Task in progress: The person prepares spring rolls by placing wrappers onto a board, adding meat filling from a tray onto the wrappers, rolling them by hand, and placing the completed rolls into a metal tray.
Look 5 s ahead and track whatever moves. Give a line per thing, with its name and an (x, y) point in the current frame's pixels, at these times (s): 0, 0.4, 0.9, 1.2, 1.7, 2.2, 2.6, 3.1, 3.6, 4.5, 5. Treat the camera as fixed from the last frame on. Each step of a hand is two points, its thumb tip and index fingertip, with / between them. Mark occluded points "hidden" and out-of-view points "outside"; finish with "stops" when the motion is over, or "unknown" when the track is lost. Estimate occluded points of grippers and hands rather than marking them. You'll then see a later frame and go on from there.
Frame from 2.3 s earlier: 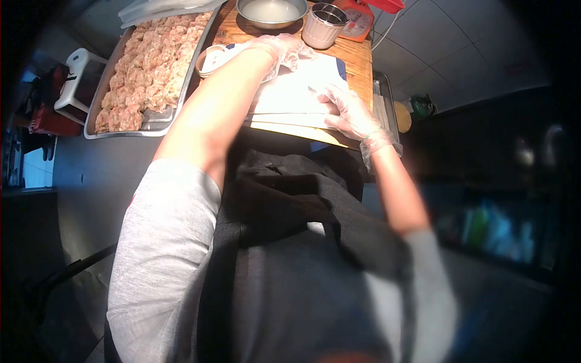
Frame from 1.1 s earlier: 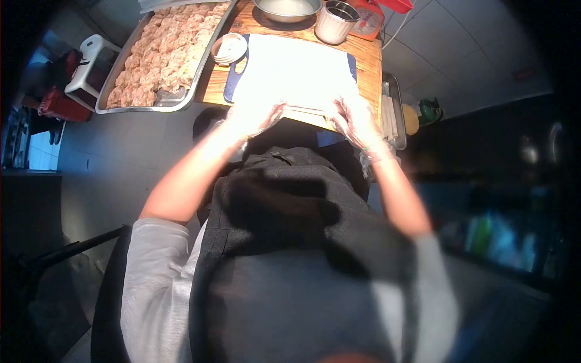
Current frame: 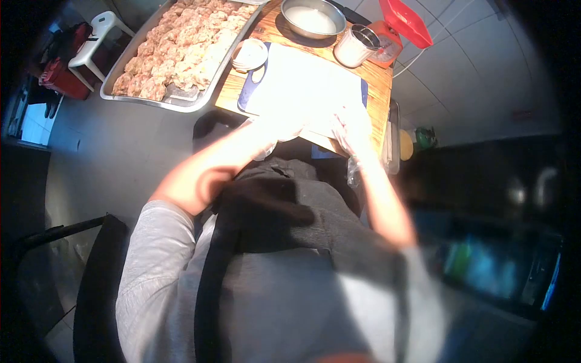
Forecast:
white spring roll: (307, 121) (307, 114) (314, 93) (314, 91) (313, 91) (311, 93) (310, 92) (311, 91) (317, 90) (323, 115) (324, 109)
left hand: (312, 113)/(314, 103) (307, 104)/(307, 91) (307, 128)/(312, 107) (319, 115)/(322, 94) (317, 115)/(327, 88) (321, 116)/(326, 95) (318, 115)/(322, 98) (319, 113)/(324, 96) (321, 117)/(327, 106) (297, 107)/(295, 104) (297, 108)/(297, 103)
right hand: (331, 121)/(334, 111) (330, 106)/(331, 101) (345, 79)/(341, 80) outside/(303, 6) outside (349, 89)/(339, 77) (305, 66)/(294, 58) (305, 73)/(299, 58) (302, 67)/(294, 63) (336, 132)/(338, 125) (332, 120)/(336, 120)

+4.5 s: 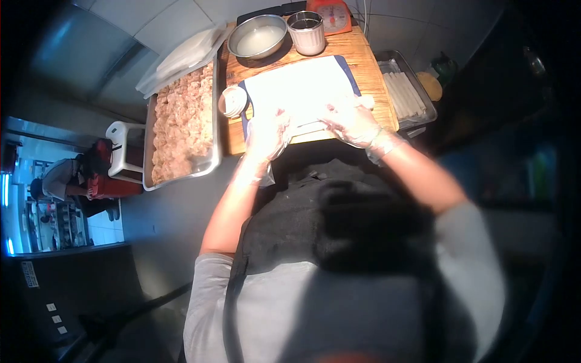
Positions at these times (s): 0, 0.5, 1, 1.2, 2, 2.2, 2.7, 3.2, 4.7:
white spring roll: (311, 113) (310, 108) (304, 101) (302, 98) (301, 76) (295, 80) (282, 51) (291, 48) (291, 47)
left hand: (288, 120)/(285, 118) (289, 120)/(287, 116) (288, 112)/(281, 104) (277, 112)/(273, 103) (278, 70)/(275, 69) (300, 78)/(300, 74) (299, 39)/(303, 45) (324, 51)/(321, 39) (322, 58)/(325, 40)
right hand: (330, 120)/(327, 114) (319, 113)/(324, 110) (314, 107)/(315, 103) (312, 100)/(312, 96) (331, 80)/(333, 70) (320, 80)/(327, 68) (307, 117)/(308, 115) (300, 46)/(264, 45) (294, 71)/(288, 53)

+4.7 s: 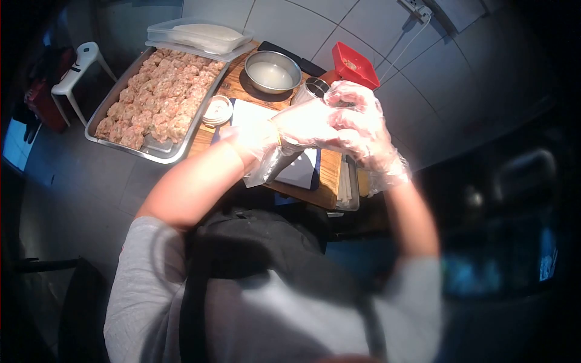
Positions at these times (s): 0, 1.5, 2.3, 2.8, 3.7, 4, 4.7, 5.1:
white spring roll: (332, 118) (312, 125) (312, 125) (311, 122) (319, 117) (322, 114) (316, 109) (290, 132)
left hand: (345, 140)/(349, 127) (338, 136)/(336, 118) (335, 136)/(325, 125) (332, 128)/(327, 112) (333, 131)/(329, 121) (322, 136)/(322, 129) (328, 116)/(316, 121) (279, 75)/(280, 77)
right hand: (328, 138)/(329, 122) (320, 124)/(314, 114) (321, 128)/(319, 120) (314, 123)/(321, 117) (323, 120)/(325, 112) (317, 141)/(318, 121) (331, 134)/(324, 107) (292, 168)/(303, 146)

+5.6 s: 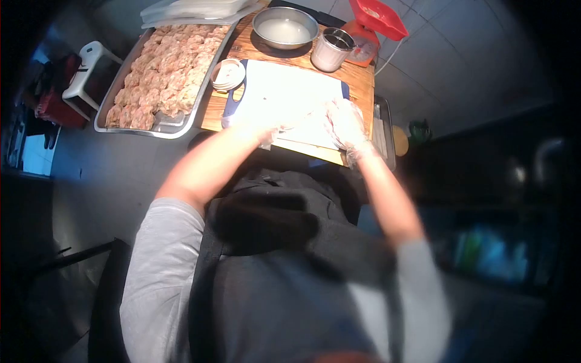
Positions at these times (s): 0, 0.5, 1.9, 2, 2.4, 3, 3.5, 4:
white spring roll: (300, 113) (330, 106) (355, 140) (355, 135) hidden hidden hidden hidden
round white spring roll wrappers: (205, 7) (205, 7) (205, 7) (205, 7) (205, 7) (205, 7) (205, 7) (224, 3)
left hand: (308, 112)/(307, 100) (333, 104)/(340, 99) (303, 125)/(315, 107) (302, 125)/(314, 107) (307, 125)/(314, 100) outside (218, 0)/outside (231, 1)/outside
right hand: (327, 113)/(326, 104) (311, 123)/(308, 103) (358, 136)/(362, 136) (356, 134)/(363, 134) (395, 109)/(405, 100) (338, 121)/(344, 104) stops

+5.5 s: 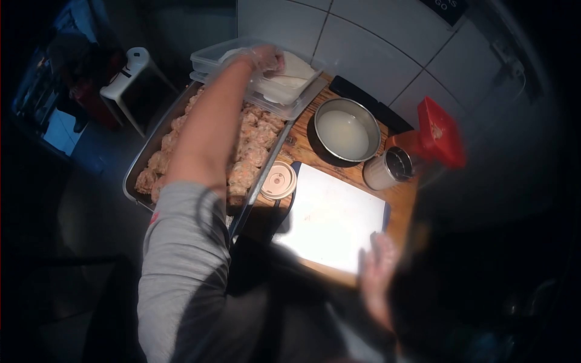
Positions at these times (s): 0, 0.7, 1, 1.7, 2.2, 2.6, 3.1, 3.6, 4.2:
round white spring roll wrappers: (283, 73) (283, 72) (285, 73) (284, 73) (285, 73) (284, 73) (284, 76) (283, 71) (286, 50)
left hand: (280, 71)/(280, 69) (279, 70)/(281, 65) (283, 72)/(284, 69) (271, 74)/(280, 66) (276, 73)/(275, 68) (277, 64)/(278, 60) (276, 65)/(276, 61) (268, 60)/(268, 65) (274, 34)/(276, 28)

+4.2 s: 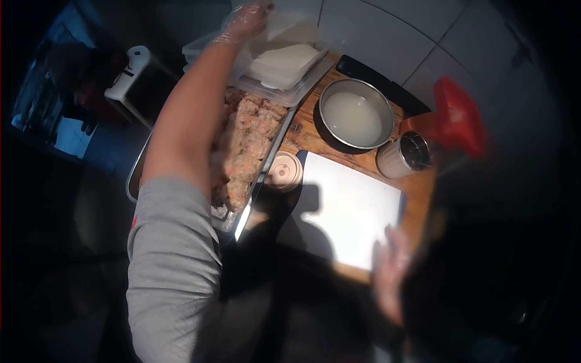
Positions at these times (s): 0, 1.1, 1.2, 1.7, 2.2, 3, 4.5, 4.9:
round white spring roll wrappers: (283, 32) outside outside (365, 93) (362, 251) (370, 236) (389, 235) (375, 248)
left hand: (267, 16)/(269, 10) outside outside outside (370, 203)/(363, 195) (308, 178)/(310, 181) (354, 223)/(354, 205) (365, 182)/(368, 164)
right hand: (384, 247)/(390, 234) (385, 249)/(391, 235) (386, 250)/(392, 234) (377, 234)/(457, 202) (419, 236)/(425, 227) (450, 261)/(447, 252) (428, 240)/(432, 228) (434, 240)/(437, 224)

